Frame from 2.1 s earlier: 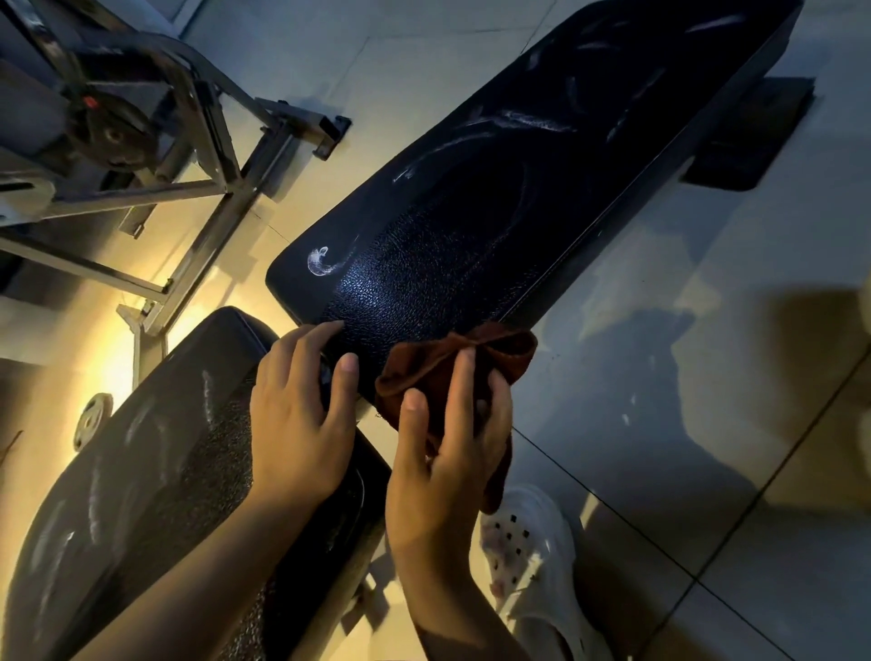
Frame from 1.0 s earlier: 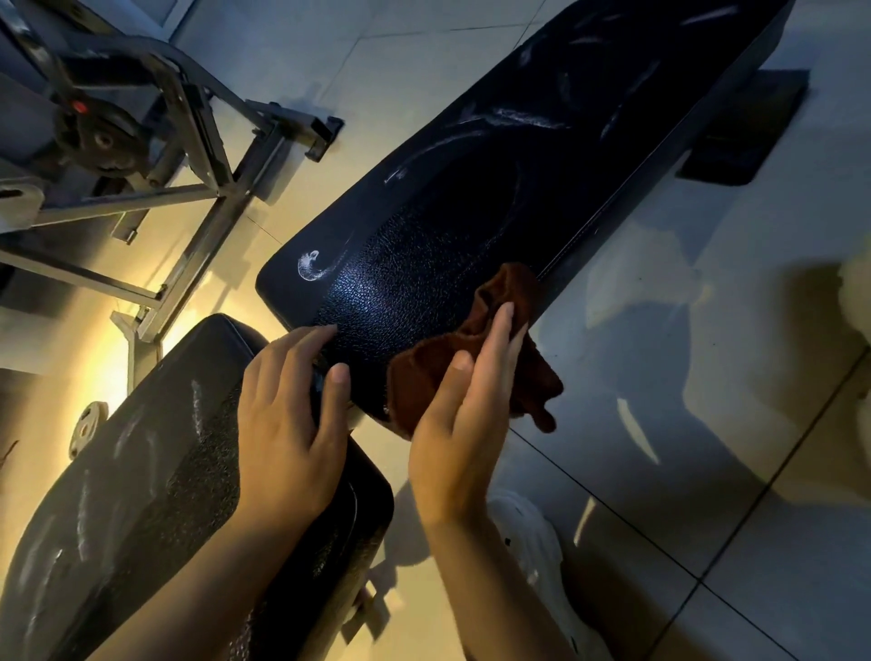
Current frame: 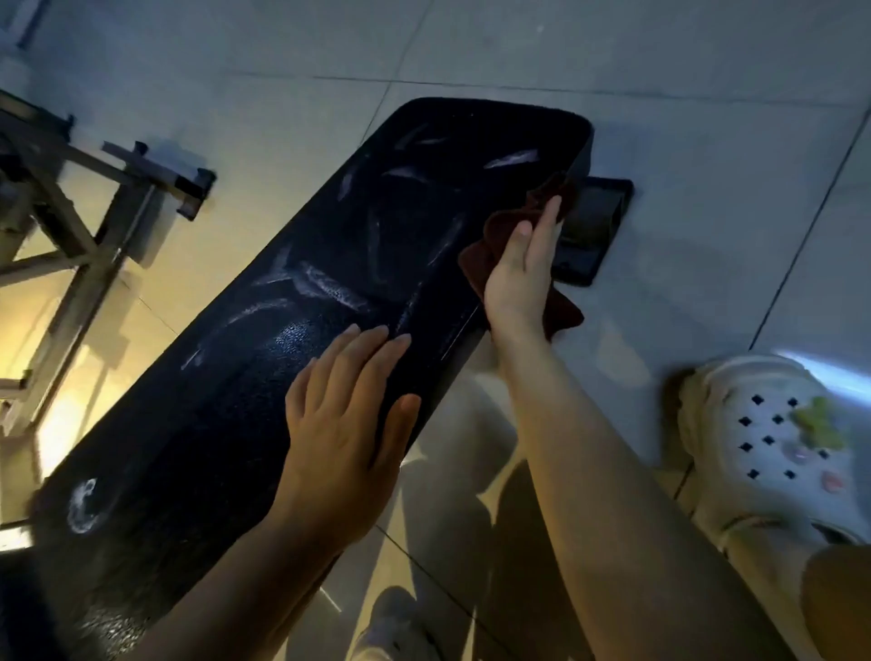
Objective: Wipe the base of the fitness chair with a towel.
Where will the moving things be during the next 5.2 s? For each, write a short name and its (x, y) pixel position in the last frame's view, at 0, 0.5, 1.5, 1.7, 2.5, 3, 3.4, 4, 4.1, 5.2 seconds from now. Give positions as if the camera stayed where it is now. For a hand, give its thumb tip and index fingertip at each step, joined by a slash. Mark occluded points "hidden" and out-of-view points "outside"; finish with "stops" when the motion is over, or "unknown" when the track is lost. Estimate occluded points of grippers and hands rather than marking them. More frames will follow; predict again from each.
dark reddish-brown towel: (520, 256) (574, 134) (454, 387) (385, 498) outside outside outside outside outside (442, 296)
left hand: (408, 387)/(403, 335) (412, 325)/(389, 290) (116, 602)/(172, 487) outside/(108, 617) outside outside outside outside outside (232, 499)/(215, 494)
right hand: (527, 223)/(555, 200) (592, 107)/(594, 121) (455, 384)/(468, 333) (368, 493)/(382, 432) outside outside/(144, 655) outside (350, 592)/(288, 602) (368, 515)/(331, 523) (400, 241)/(413, 195)

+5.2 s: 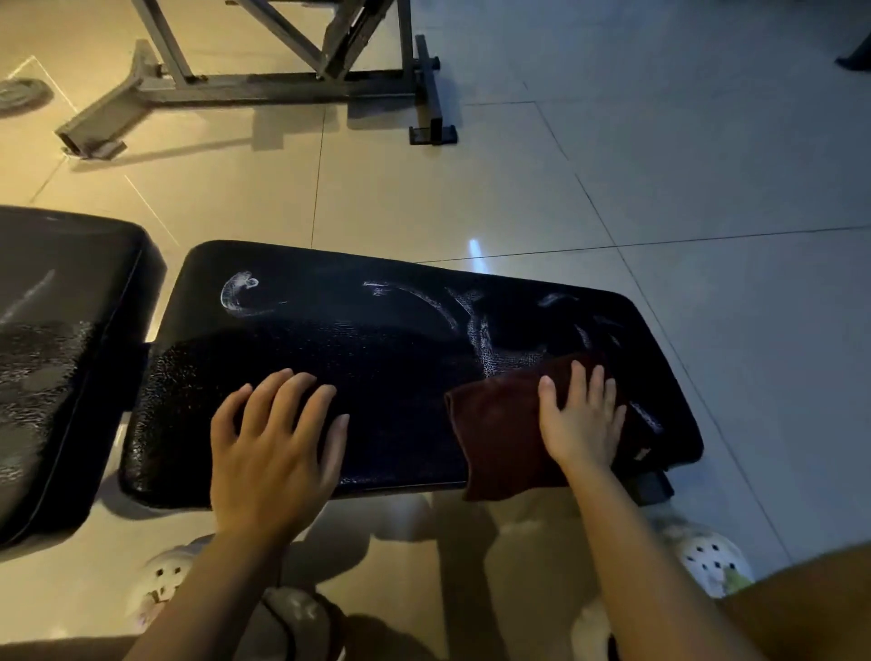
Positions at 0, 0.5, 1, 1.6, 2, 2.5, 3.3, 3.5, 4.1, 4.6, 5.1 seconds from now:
dark reddish-brown towel: (524, 429) (449, 428) (565, 432) (504, 430) (477, 428) (484, 423) (469, 435) (453, 447) (454, 451) (469, 453) (430, 475)
left hand: (334, 414)/(316, 389) (331, 407)/(320, 379) (357, 418)/(341, 398) (351, 417)/(337, 395) (354, 415)/(340, 392) (357, 416)/(344, 390) (354, 418)/(346, 391) (354, 421)/(348, 393) (402, 470)/(397, 454) (419, 479)/(416, 486) (380, 518)/(365, 500)
right hand: (547, 380)/(579, 362) (402, 399)/(420, 352) (548, 383)/(573, 354) (506, 375)/(534, 347) (418, 431)/(423, 377) (460, 386)/(481, 351) (429, 416)/(455, 373) (408, 454)/(415, 394) (484, 428)/(481, 418) (497, 405)/(486, 394) (476, 417)/(472, 412)

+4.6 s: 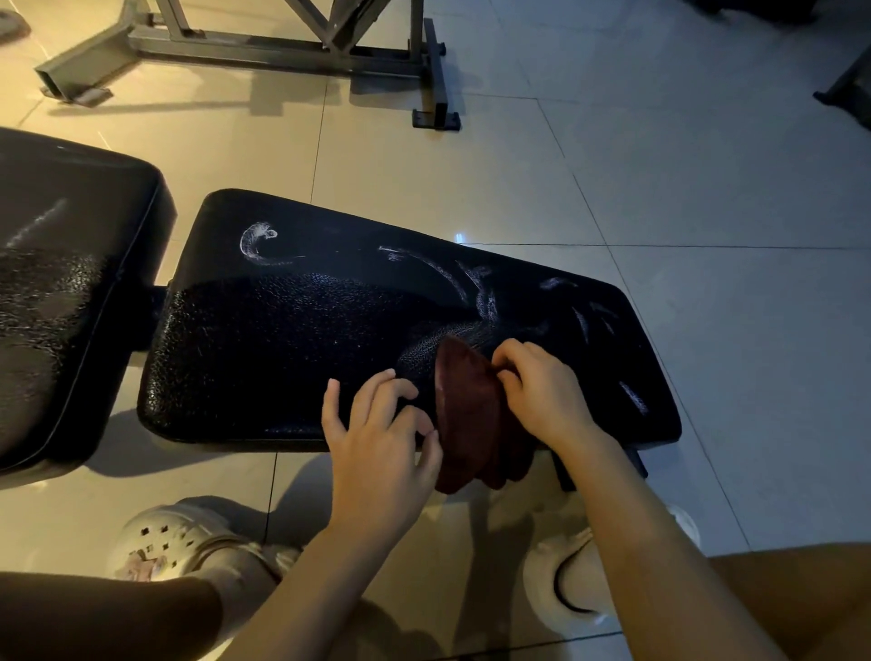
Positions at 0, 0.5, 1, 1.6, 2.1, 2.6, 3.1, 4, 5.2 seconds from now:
dark reddish-brown towel: (476, 414) (442, 430) (394, 432) (389, 419) (428, 423) (401, 410) (477, 406) (425, 388) (506, 406)
left hand: (430, 434)/(428, 440) (396, 465)/(385, 445) (323, 406)/(310, 380) (321, 412)/(318, 390) (372, 458)/(370, 439) (293, 393)/(277, 367) (306, 351)/(281, 326) (307, 354)/(281, 339) (320, 370)/(293, 326)
right hand: (503, 373)/(492, 363) (486, 380)/(483, 376) (470, 371)/(462, 334) (413, 363)/(414, 337) (506, 333)/(515, 326) (366, 363)/(379, 325) (438, 366)/(458, 327) (370, 372)/(370, 321) (478, 366)/(504, 333)

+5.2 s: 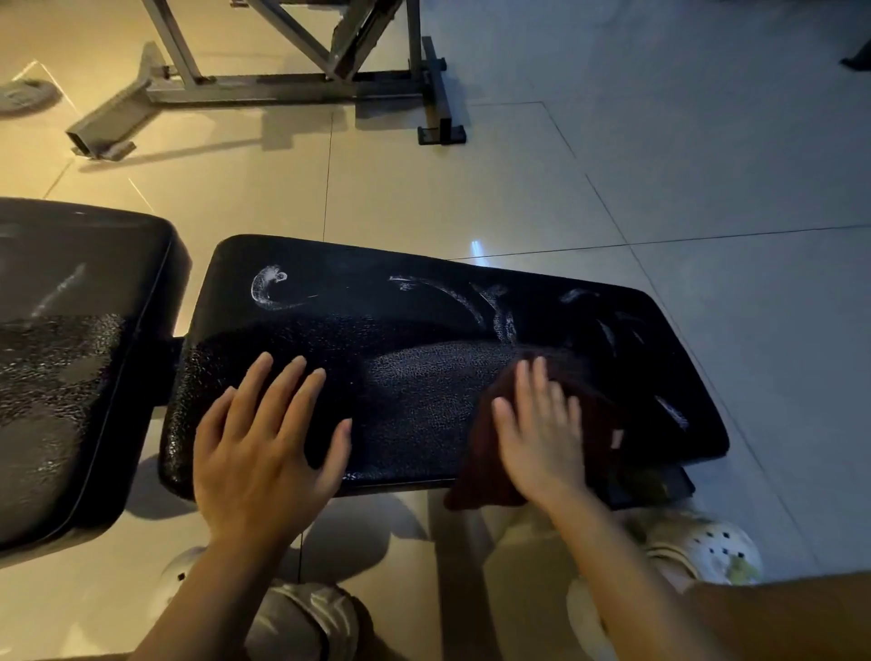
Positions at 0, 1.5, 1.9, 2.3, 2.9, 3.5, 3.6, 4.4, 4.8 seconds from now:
dark reddish-brown towel: (533, 433) (650, 447) (616, 459) (667, 454) (659, 431) (618, 435) (668, 431) (657, 428) (597, 426)
left hand: (337, 415)/(307, 370) (463, 422)/(453, 380) (464, 427)/(450, 380) (463, 424)/(459, 377) (472, 424)/(465, 374) (469, 422)/(452, 371) (470, 421)/(451, 371) (469, 420)/(439, 388) (469, 414)/(446, 377)
right hand: (500, 393)/(525, 355) (647, 402)/(678, 394) (605, 411)/(642, 392) (616, 418)/(640, 393) (642, 365)/(673, 355) (609, 373)/(636, 354) (657, 375)/(685, 364) (645, 377)/(669, 359) (548, 398)/(563, 359)

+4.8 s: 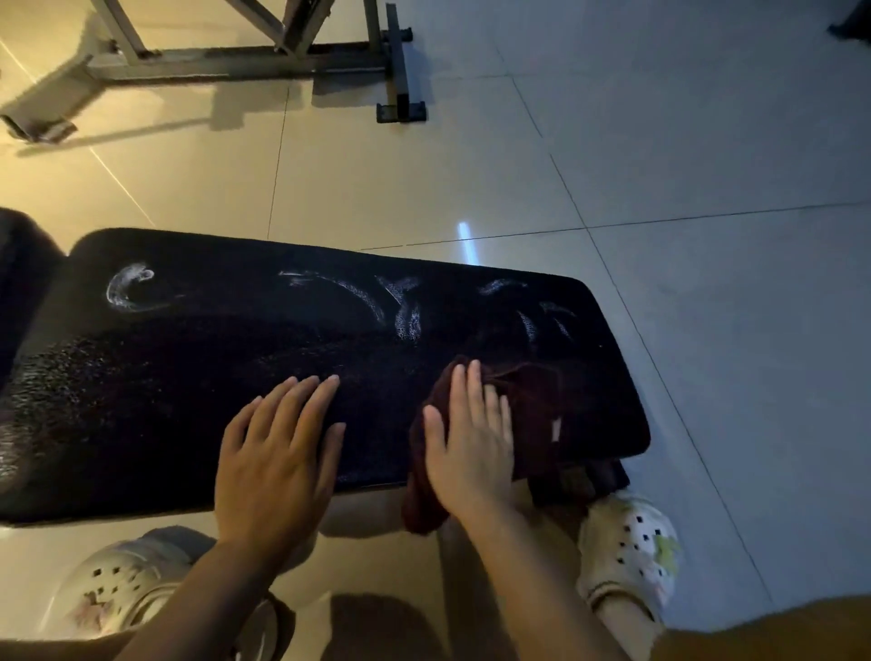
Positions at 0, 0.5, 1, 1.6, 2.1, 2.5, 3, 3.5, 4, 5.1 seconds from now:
dark reddish-brown towel: (487, 429) (502, 450) (273, 446) (356, 447) (460, 441) (595, 430) (478, 434) (602, 430) (429, 498) (400, 626)
left hand: (336, 422)/(324, 380) (264, 458)/(276, 414) (136, 479)/(142, 435) (149, 457)/(157, 415) (259, 459)/(261, 428) (362, 440)/(356, 411) (386, 444)/(365, 414) (423, 498)/(405, 460) (432, 525)/(390, 460) (234, 657)/outside
right hand: (430, 402)/(464, 357) (491, 402)/(531, 379) (186, 445)/(211, 370) (279, 442)/(298, 375) (444, 396)/(482, 362) (588, 375)/(621, 363) (435, 426)/(455, 370) (563, 393)/(580, 367) (437, 453)/(409, 430) (513, 474)/(505, 486)

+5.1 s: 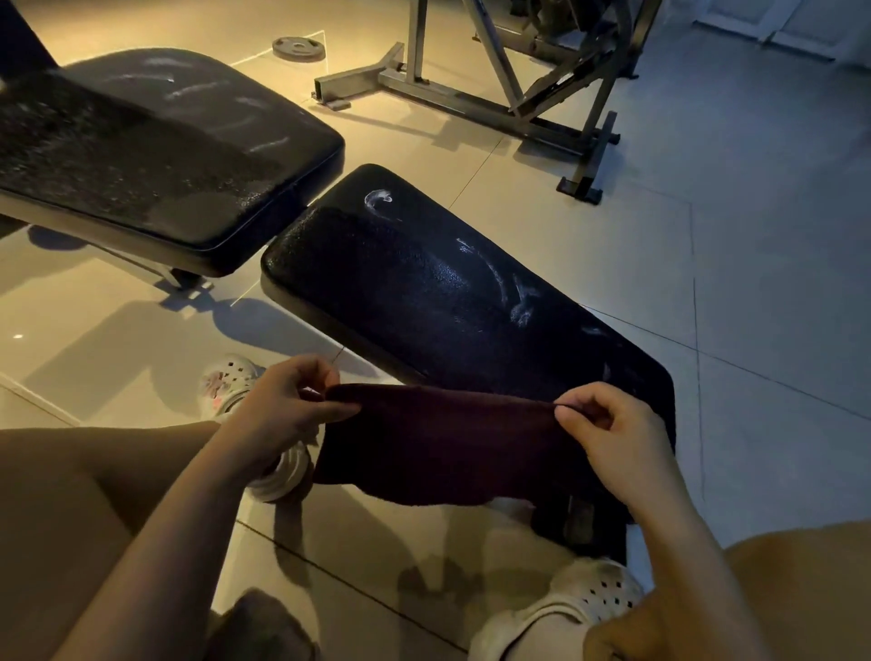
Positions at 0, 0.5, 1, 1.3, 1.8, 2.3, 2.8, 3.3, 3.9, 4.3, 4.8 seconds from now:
dark reddish-brown towel: (446, 444) (434, 425) (376, 401) (393, 326) (391, 313) (487, 369) (571, 423) (633, 462) (631, 467) (633, 463) (626, 469)
left hand: (352, 401)/(340, 393) (327, 408)/(326, 403) (289, 308)/(282, 291) (405, 269)/(403, 236) (431, 296)/(427, 259) (536, 375)/(536, 335) (618, 438)/(617, 395) (686, 485)/(685, 447) (689, 503)/(681, 459) (650, 496)/(638, 453) (556, 392)/(535, 369)
right hand: (558, 409)/(552, 406) (534, 400)/(528, 398) (489, 428)/(489, 422) (450, 396)/(456, 397) (507, 344)/(506, 343) (632, 439)/(656, 446) (676, 472)/(681, 472) (685, 500)/(674, 484) (684, 508)/(678, 492) (667, 489)/(676, 470) (637, 437)/(668, 439)

